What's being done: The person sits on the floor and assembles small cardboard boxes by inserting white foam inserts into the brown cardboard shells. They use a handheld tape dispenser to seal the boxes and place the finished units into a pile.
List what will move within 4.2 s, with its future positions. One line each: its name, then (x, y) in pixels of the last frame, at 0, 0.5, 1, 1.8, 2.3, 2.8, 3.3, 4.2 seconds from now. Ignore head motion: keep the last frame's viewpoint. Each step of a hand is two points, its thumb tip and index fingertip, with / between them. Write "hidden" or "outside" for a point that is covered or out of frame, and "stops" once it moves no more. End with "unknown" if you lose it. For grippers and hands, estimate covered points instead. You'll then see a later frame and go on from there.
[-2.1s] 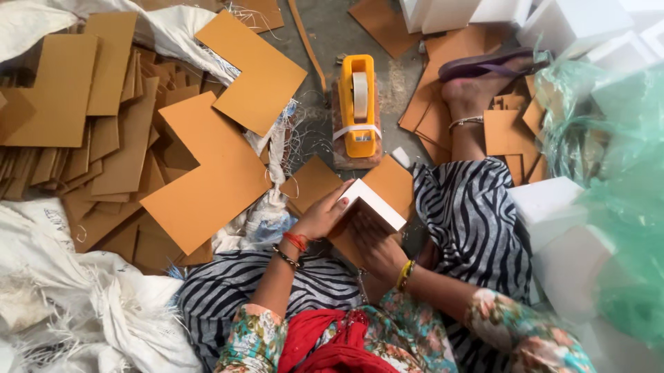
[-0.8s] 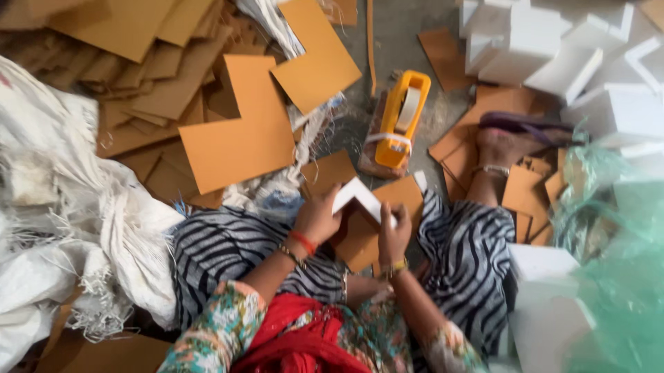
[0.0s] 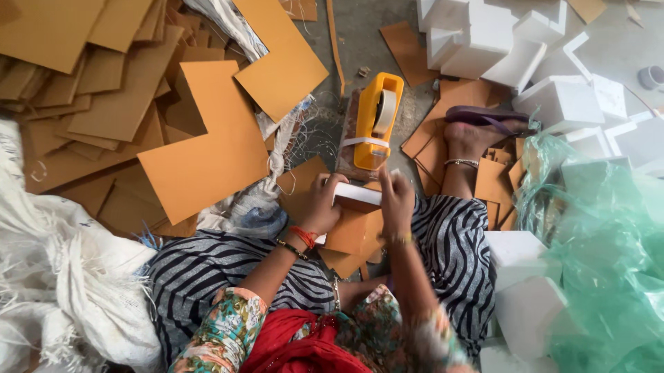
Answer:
white foam corner insert: (355, 194) (359, 195) (365, 210) (334, 195) (360, 199) (360, 195) (361, 202) (355, 199)
small brown cardboard liner: (350, 226) (351, 228) (355, 235) (338, 227) (344, 232) (349, 230) (345, 234) (337, 233)
L-shaped brown cardboard shell: (358, 247) (353, 254) (359, 255) (359, 245) (367, 236) (362, 247) (367, 241) (357, 248)
left hand: (334, 204)/(344, 182) (338, 204)/(351, 183) (340, 218)/(358, 199) (332, 193)/(334, 174) (354, 203)/(359, 187) (353, 206)/(360, 182) (346, 207)/(363, 194) (348, 198)/(351, 185)
right hand: (383, 176)/(385, 192) (365, 213)/(383, 206) (376, 202)/(371, 199) (362, 209)/(368, 189) (384, 142)/(384, 149) (364, 209)/(379, 204) (368, 181)/(362, 181) (362, 207)/(368, 189)

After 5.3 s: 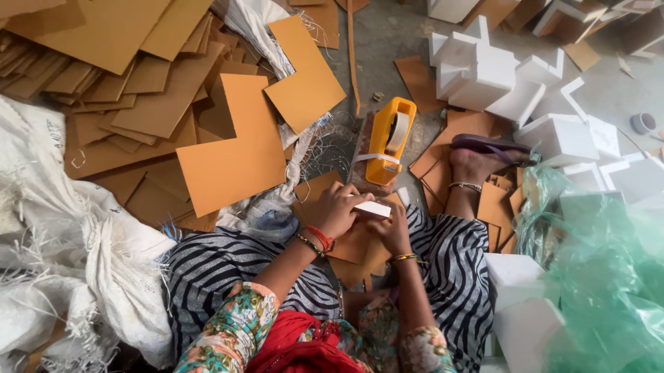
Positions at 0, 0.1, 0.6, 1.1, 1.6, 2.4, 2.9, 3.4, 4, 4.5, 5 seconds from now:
white foam corner insert: (370, 208) (370, 209) (379, 232) (400, 205) (340, 206) (362, 217) (371, 222) (391, 273) hidden hidden hidden
small brown cardboard liner: (352, 242) (354, 242) (358, 251) (371, 238) hidden hidden hidden hidden hidden hidden hidden
L-shaped brown cardboard shell: (365, 261) (369, 257) (378, 210) (341, 207) (367, 232) (382, 245) (391, 257) (405, 317) hidden hidden hidden
white foam corner insert: (529, 332) (529, 332) (529, 332) (529, 332) (529, 332) (529, 332) (529, 332) (529, 332) (529, 332) (519, 327) (464, 226)
left hand: (357, 212)/(372, 196) (355, 213)/(371, 197) (363, 227)/(381, 225) (353, 214)/(344, 183) (356, 211)/(352, 194) (376, 226)/(367, 205) (384, 248)/(382, 216) (363, 323)/(399, 275) (327, 205)/(328, 203) (330, 213)/(331, 211) (334, 205)/(332, 198)
right hand: (370, 216)/(382, 201) (381, 196)/(381, 188) (384, 216)/(379, 216) (388, 216)/(381, 206) (395, 165)/(396, 164) (387, 181)/(389, 182) (408, 191)/(394, 200) (405, 269)/(396, 261) (547, 206)/(539, 196) (528, 370)/(511, 318) (484, 255)/(487, 230)

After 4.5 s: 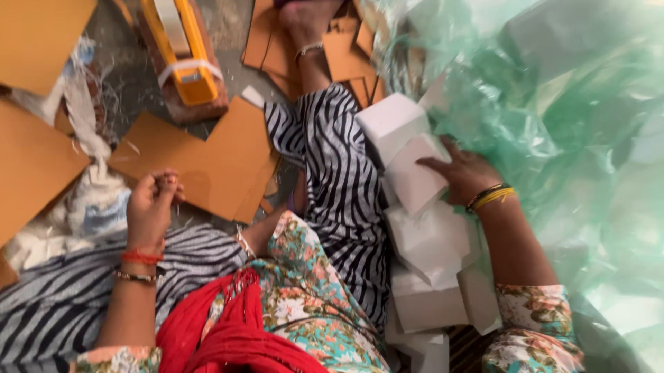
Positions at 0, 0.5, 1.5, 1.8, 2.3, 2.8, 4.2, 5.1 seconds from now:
white foam corner insert: (417, 172) (267, 126) (223, 178) (219, 183) (215, 190) (211, 208) (214, 162) (177, 198)
small brown cardboard liner: (345, 56) (345, 56) (345, 56) (356, 25) (174, 93) (183, 165) (215, 206) (192, 233)
L-shaped brown cardboard shell: (213, 168) (213, 168) (213, 168) (213, 168) (213, 168) (213, 168) (213, 168) (215, 145)
left hand: (172, 179)/(174, 175) (172, 166)/(165, 158) (201, 185)/(181, 156) (196, 190)/(175, 161) (194, 192)/(172, 162) (193, 186)/(179, 162) (191, 171)/(184, 151) (168, 217)/(137, 182)
right hand: (446, 198)/(415, 161) (337, 130)/(319, 100) (285, 51)/(290, 21) (323, 35)/(329, 13) (253, 143)/(233, 132) (258, 196)/(223, 158) (244, 225)/(222, 191) (248, 152)/(247, 143)

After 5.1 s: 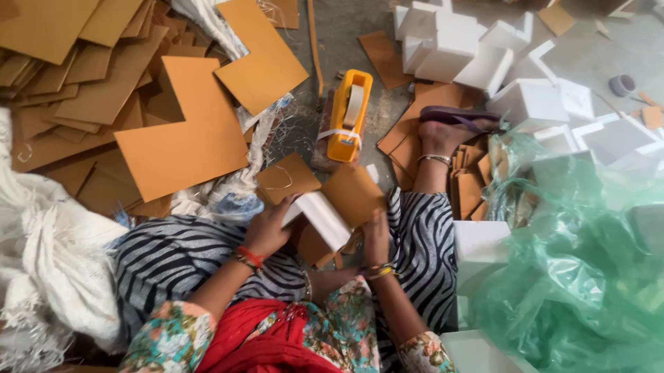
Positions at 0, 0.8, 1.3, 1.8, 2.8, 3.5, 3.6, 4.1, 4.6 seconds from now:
white foam corner insert: (320, 216) (337, 186) (342, 185) (344, 187) (319, 192) (345, 189) (347, 190) (345, 190) (341, 221)
small brown cardboard liner: (314, 245) (328, 214) (328, 213) (330, 216) (323, 218) (323, 220) (324, 222) (324, 221) (329, 237)
L-shaped brown cardboard shell: (352, 197) (343, 228) (336, 238) (344, 235) (341, 236) (341, 234) (334, 243) (342, 231) (333, 197)
left hand: (291, 224)/(295, 191) (316, 194)/(332, 175) (320, 190)/(338, 172) (323, 192)/(340, 174) (314, 184)/(317, 174) (341, 190)/(344, 181) (342, 190)/(344, 181) (337, 200)/(344, 183) (331, 213)/(343, 208)
right hand: (368, 215)/(367, 208) (377, 148)/(375, 149) (354, 208)/(354, 221) (362, 166)/(360, 169) (349, 205)/(352, 187) (365, 186)/(364, 197) (356, 203)/(354, 215) (356, 168)/(350, 163) (355, 202)/(351, 195)

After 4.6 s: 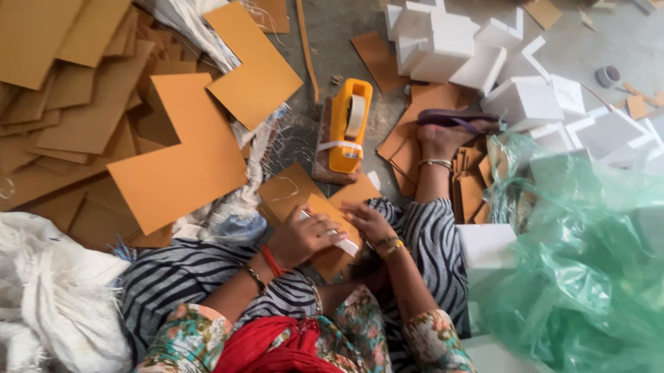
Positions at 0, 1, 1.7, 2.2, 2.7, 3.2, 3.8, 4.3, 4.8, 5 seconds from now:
white foam corner insert: (338, 238) (338, 200) (337, 199) (348, 230) (360, 199) (315, 207) (337, 201) (335, 202) (359, 240) hidden
small brown cardboard liner: (329, 258) (326, 234) (326, 235) (332, 247) (343, 230) hidden hidden hidden hidden hidden
L-shaped brown cardboard shell: (330, 216) (346, 249) (344, 249) (335, 207) (308, 196) (342, 233) (359, 229) (361, 229) (366, 276) (382, 297)
left hand: (330, 235)/(342, 228) (330, 201)/(332, 189) (326, 208)/(337, 190) (327, 227)/(349, 221) (321, 204)/(304, 173) (329, 208)/(324, 188) (352, 206)/(342, 188) (358, 219)/(346, 192) (354, 292)/(372, 248) (326, 287)/(344, 234)
right hand: (349, 215)/(345, 206) (360, 143)/(364, 155) (349, 198)/(348, 184) (357, 209)/(353, 203) (382, 204)/(374, 192) (370, 153)/(368, 150) (359, 213)/(373, 191) (360, 174)/(360, 182) (367, 233)/(363, 210) (394, 242)/(381, 224)

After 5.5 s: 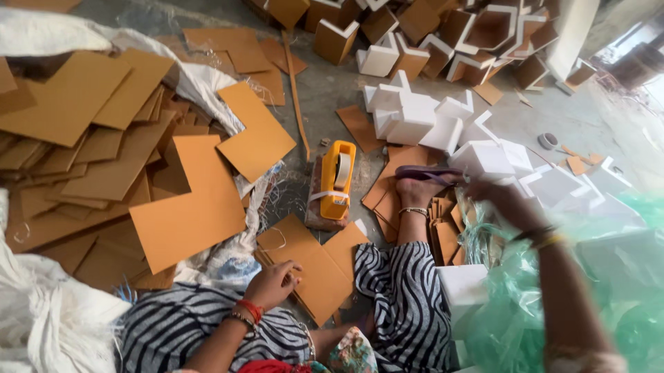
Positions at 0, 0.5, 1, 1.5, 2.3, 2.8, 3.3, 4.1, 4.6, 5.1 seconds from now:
white foam corner insert: (463, 288) (469, 297) (469, 298) (461, 289) (318, 285) (321, 274) (338, 276) (318, 256) (309, 257) (320, 267)
small brown cardboard liner: hidden hidden hidden (442, 238) (442, 238) (442, 238) (447, 224) (379, 271) (328, 280) (326, 310)
left hand: (299, 277)/(299, 268) (295, 281)/(296, 272) (289, 281)/(290, 272) (292, 278)/(293, 270) (280, 258)/(268, 230) (314, 267)/(299, 248) (313, 276)/(317, 243) (307, 269)/(309, 247) (305, 273)/(303, 245) (314, 265)/(314, 245)
right hand: (469, 186)/(501, 149) (447, 316)/(472, 276) (500, 321)/(489, 303) (471, 303)/(490, 280) (335, 271)/(340, 253) (335, 274)/(346, 259) (430, 235)/(442, 219) (330, 312)/(316, 285) (357, 323)/(349, 300) (338, 334)/(317, 315)

